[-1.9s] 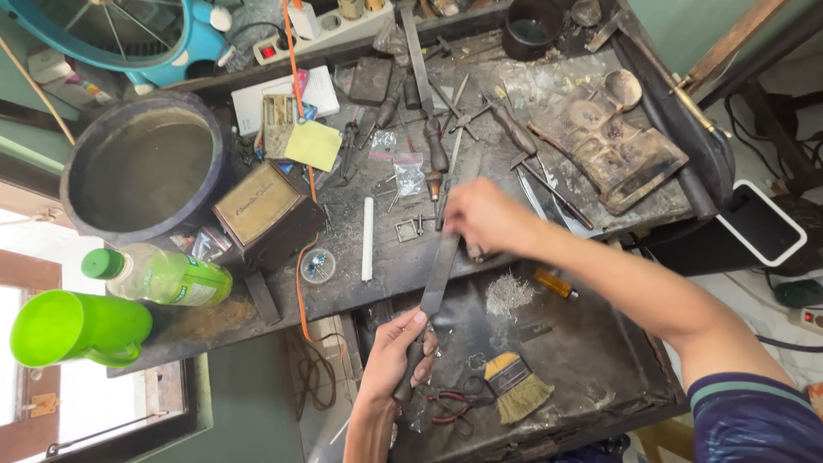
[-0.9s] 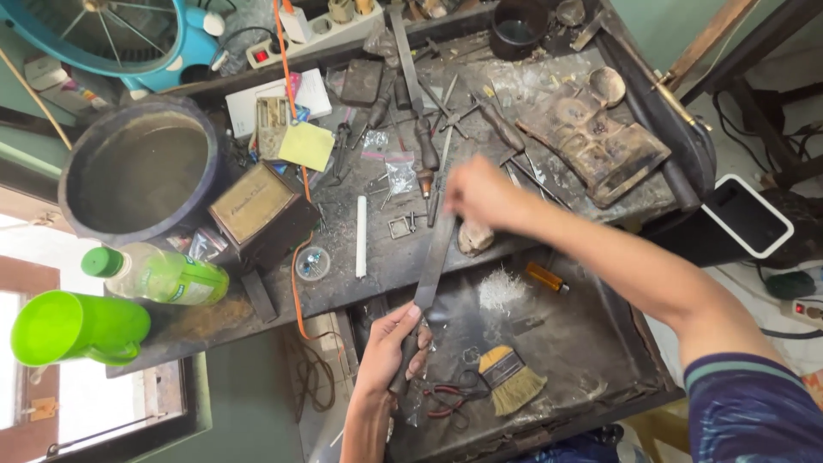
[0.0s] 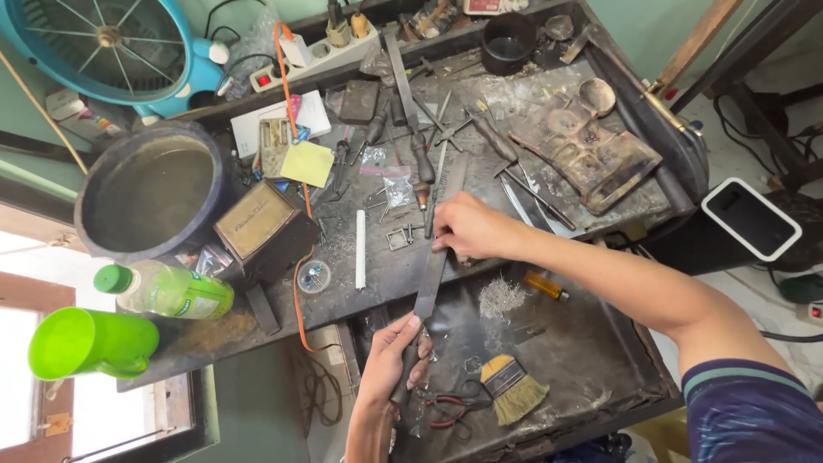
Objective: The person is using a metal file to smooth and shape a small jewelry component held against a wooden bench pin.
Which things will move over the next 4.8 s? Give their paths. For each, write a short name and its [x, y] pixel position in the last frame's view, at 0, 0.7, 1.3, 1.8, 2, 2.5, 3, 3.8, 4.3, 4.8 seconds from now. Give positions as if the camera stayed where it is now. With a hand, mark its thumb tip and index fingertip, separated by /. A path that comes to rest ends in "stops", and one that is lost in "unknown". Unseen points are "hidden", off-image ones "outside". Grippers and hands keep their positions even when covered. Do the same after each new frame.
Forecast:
large flat metal file: [431, 277] [432, 273] [430, 275] [424, 298] [431, 316] [464, 327] [464, 336] [494, 334] [522, 310] [525, 301]
small silver ring: hidden hidden hidden [527, 255] [537, 253] [552, 249] [501, 264] [436, 266] stops
left hand: [419, 318]/[435, 321] [420, 316]/[433, 327] [416, 323]/[433, 329] [409, 401]/[408, 372] [396, 432]/[401, 407] [414, 427]/[422, 395] [439, 425]/[445, 398] [491, 425]/[495, 403] [439, 330]/[443, 307] [435, 209]/[431, 213]
right hand: [433, 250]/[445, 245] [442, 200]/[450, 205] [460, 189]/[460, 185] [533, 260]/[531, 249] [541, 259]/[540, 247] [558, 254]/[559, 242] [505, 275]/[505, 255] [499, 362]/[497, 373] [524, 356]/[530, 316] [528, 350]/[542, 313]

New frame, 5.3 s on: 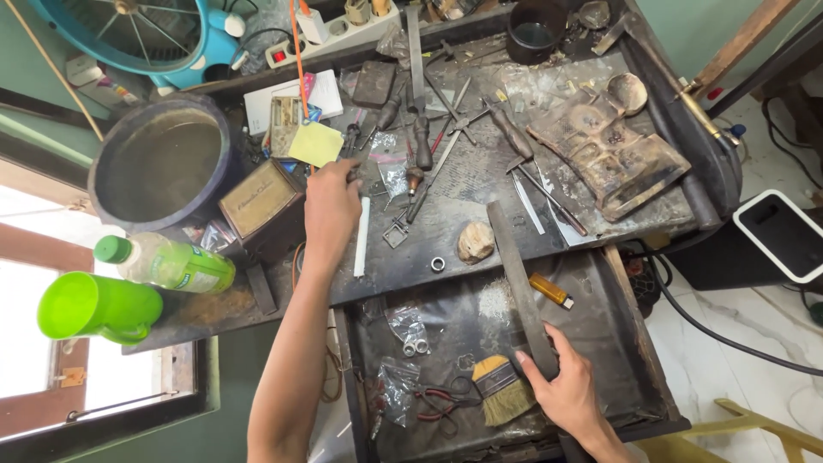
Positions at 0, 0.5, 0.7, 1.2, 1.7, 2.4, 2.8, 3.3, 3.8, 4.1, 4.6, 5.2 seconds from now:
clear zip bag of small metal parts: [392, 175] [391, 179] [386, 185] [364, 179] stops
left hand: [353, 184]/[358, 162] [365, 199]/[377, 177] [361, 198]/[368, 184] [357, 197]/[360, 175] [376, 197]/[386, 176] [420, 224]/[428, 211] [451, 261]/[452, 238] [454, 255]/[463, 231] [454, 252]/[473, 226] [453, 249]/[473, 223] [459, 248]/[466, 223] [441, 281]/[425, 246]
right hand: [521, 357]/[542, 325] [519, 355]/[529, 328] [518, 355]/[526, 335] [517, 355]/[524, 350] stops

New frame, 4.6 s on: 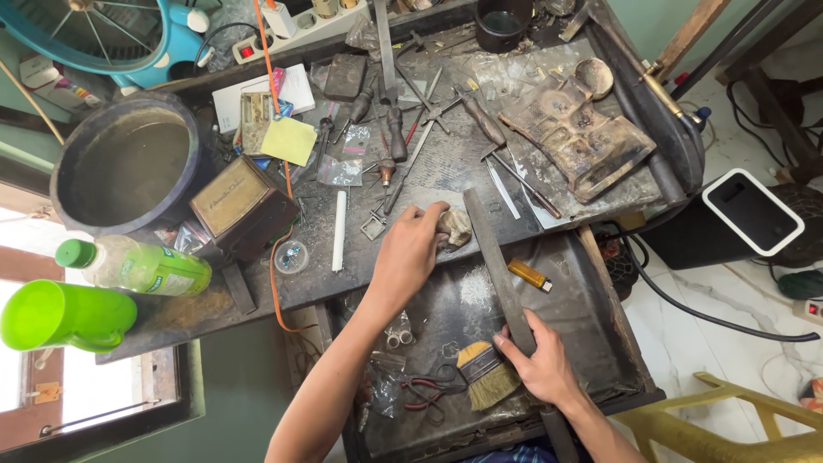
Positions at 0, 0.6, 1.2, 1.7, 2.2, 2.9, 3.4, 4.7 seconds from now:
large flat metal file: [507, 293] [506, 291] [507, 293] [501, 288] [477, 317] [436, 223] [475, 313] [442, 228]
small silver ring: [417, 252] [417, 252] [434, 230] stops
left hand: [437, 233]/[443, 207] [420, 267]/[403, 233] [440, 240]/[436, 218] [444, 240]/[437, 227] [435, 228]/[435, 230] stops
right hand: [498, 337]/[505, 336] [497, 337]/[504, 336] [499, 341]/[524, 294] [512, 334]/[513, 300] [491, 360]/[487, 326] [448, 253]/[440, 232] [487, 351]/[480, 327] [456, 249]/[448, 231]

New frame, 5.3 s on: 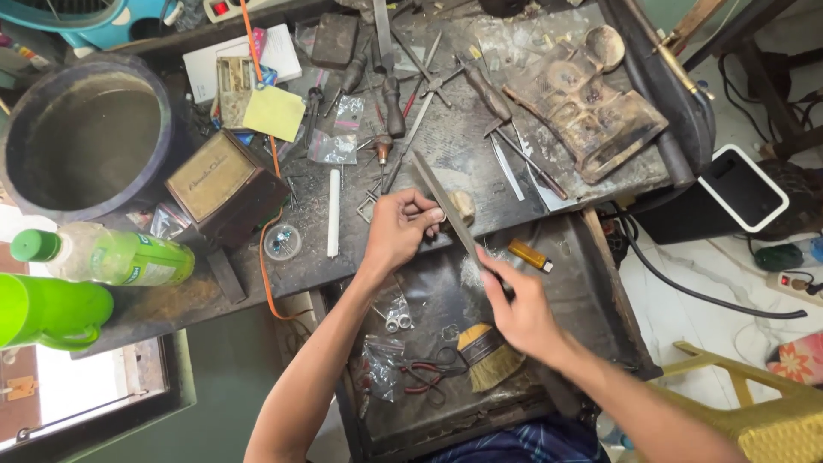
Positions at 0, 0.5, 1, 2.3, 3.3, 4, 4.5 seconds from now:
large flat metal file: [467, 240] [451, 213] [459, 228] [488, 297] [461, 227] [483, 273] [480, 234]
right hand: [483, 272]/[472, 250] [466, 248]/[458, 226] [479, 251]/[466, 229] [505, 341]/[500, 310] [477, 257]/[467, 236] [497, 314]/[490, 285] [504, 277]/[492, 252]

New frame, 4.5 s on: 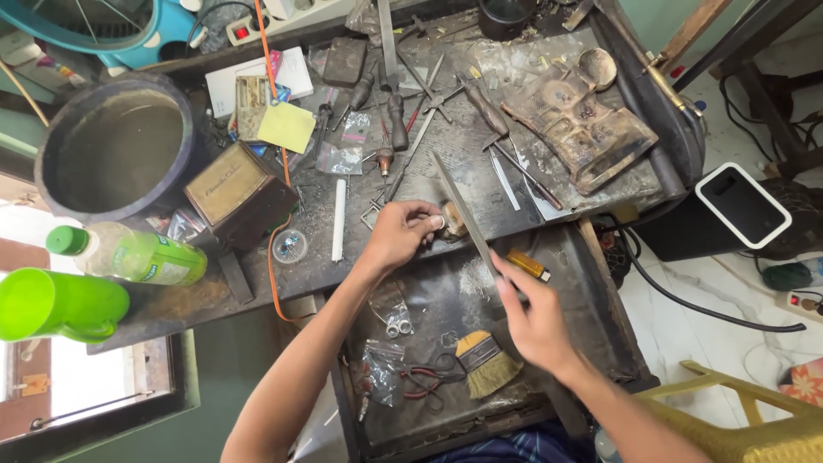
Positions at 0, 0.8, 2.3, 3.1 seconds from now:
large flat metal file: [477, 240] [448, 222] [454, 235] [461, 246]
right hand: [499, 281]/[488, 257] [460, 249]/[452, 228] [464, 276]/[464, 238] [474, 288]/[474, 253]

